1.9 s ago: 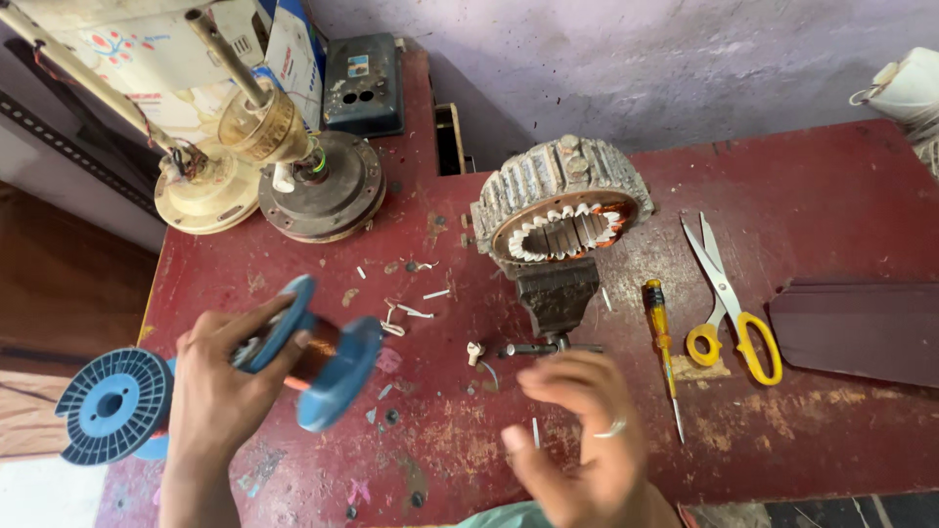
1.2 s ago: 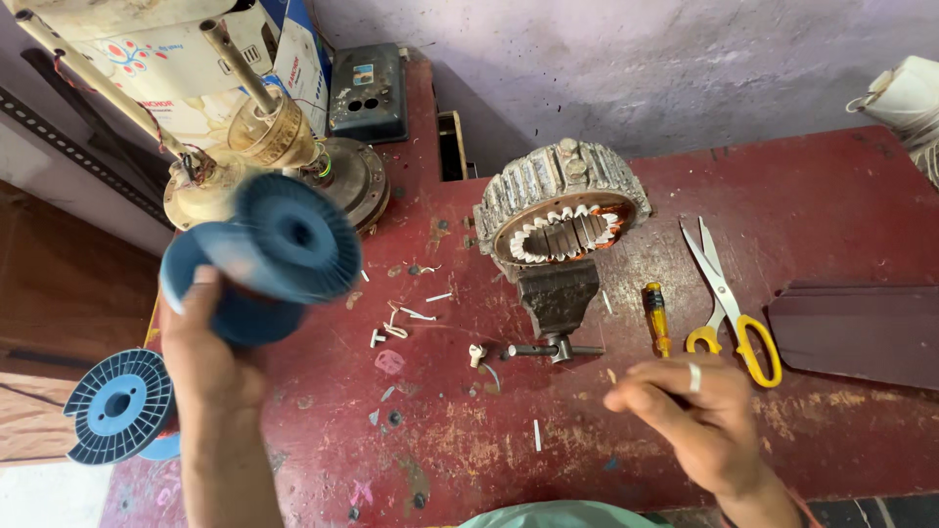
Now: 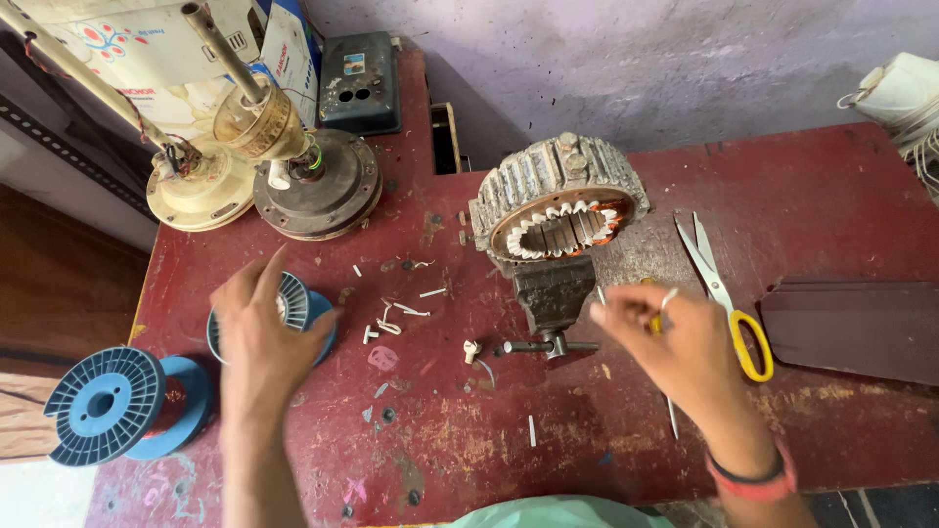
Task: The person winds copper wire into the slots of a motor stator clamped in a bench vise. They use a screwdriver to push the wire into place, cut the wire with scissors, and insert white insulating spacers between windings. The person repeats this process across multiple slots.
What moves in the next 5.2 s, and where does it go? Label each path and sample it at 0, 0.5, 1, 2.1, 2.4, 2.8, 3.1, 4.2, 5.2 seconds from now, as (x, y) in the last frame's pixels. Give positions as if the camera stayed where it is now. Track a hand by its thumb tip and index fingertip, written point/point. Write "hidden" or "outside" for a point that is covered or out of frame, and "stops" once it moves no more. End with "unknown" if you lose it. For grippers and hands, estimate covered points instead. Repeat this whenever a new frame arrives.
thin copper wire strand: hidden (578, 288) (578, 370) (550, 239) (556, 225) (558, 227) (578, 253) (529, 374) (524, 387)
left hand: (347, 319)/(294, 251) (558, 267)/(546, 224) (539, 299)/(515, 264) (435, 196)/(480, 195) (485, 161)/(528, 182) (498, 161)/(528, 186) (489, 161)/(522, 189) (509, 143)/(550, 173) (527, 150)/(564, 168)
right hand: (598, 319)/(609, 303) (585, 289)/(591, 284) (590, 373)/(594, 361) (563, 226)/(567, 216) (561, 224)/(565, 220) (565, 229)/(573, 225) (590, 256)/(596, 247) (569, 284)/(571, 261) (569, 292)/(575, 273)

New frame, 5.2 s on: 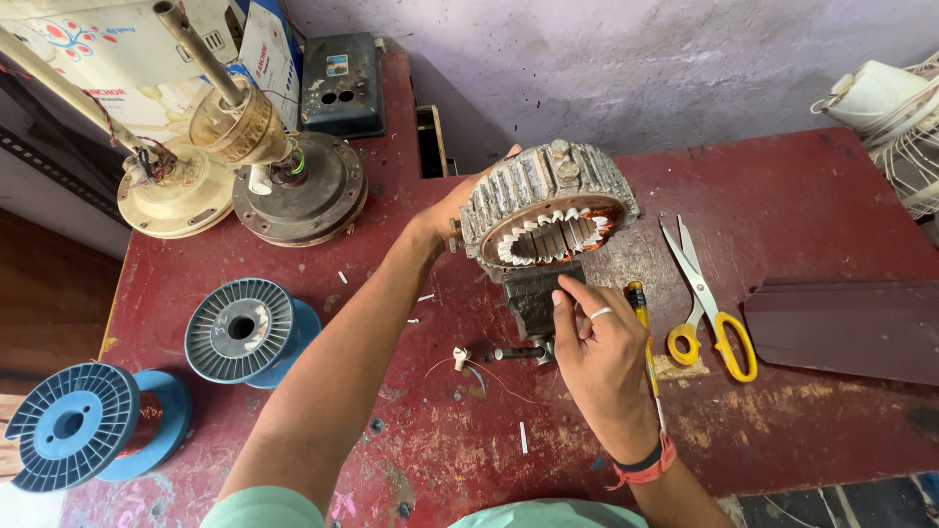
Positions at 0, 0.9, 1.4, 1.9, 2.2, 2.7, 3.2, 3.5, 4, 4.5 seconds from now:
thin copper wire strand: (514, 392) hidden hidden hidden hidden hidden hidden (572, 338) (567, 329) (560, 317)
left hand: (513, 153)/(550, 171) (492, 196)/(514, 187) (508, 285)/(495, 205) (547, 273)/(536, 230) stops
right hand: (558, 297)/(563, 277) (556, 306)/(578, 297) (571, 265)/(582, 185) (562, 262)/(557, 214) (564, 262)/(555, 219) (595, 268)/(612, 217) (577, 296)/(577, 299) (589, 362)/(588, 365) (570, 269)/(579, 264) (570, 254)/(571, 266)

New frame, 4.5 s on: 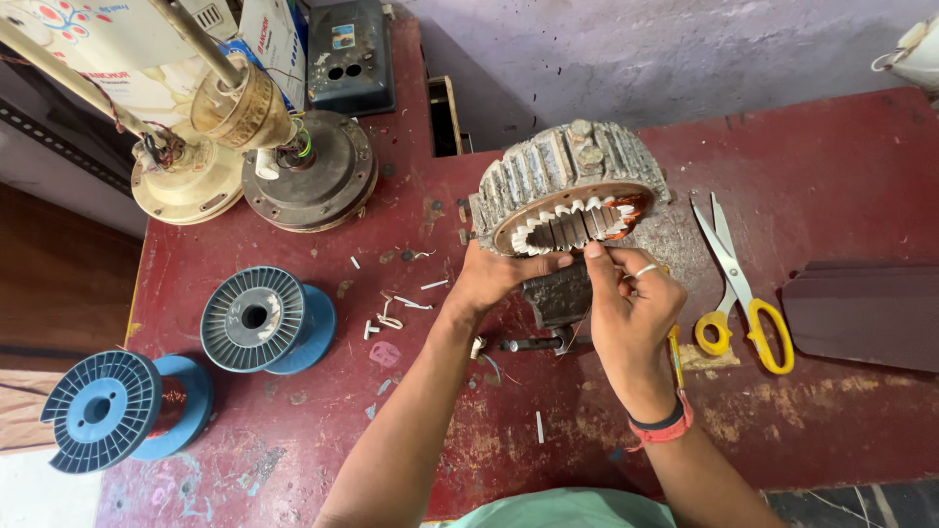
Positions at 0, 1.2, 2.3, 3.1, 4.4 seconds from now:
thin copper wire strand: (581, 315) (587, 310) (581, 255) (578, 226) (556, 258)
left hand: (567, 265)/(557, 223) (530, 283)/(489, 229) (510, 298)/(521, 277) (525, 127)/(557, 168) (514, 144)/(538, 167)
right hand: (592, 247)/(594, 259) (579, 367)/(575, 371) (609, 266)/(601, 247) (601, 266)/(588, 224) (565, 269)/(573, 260)

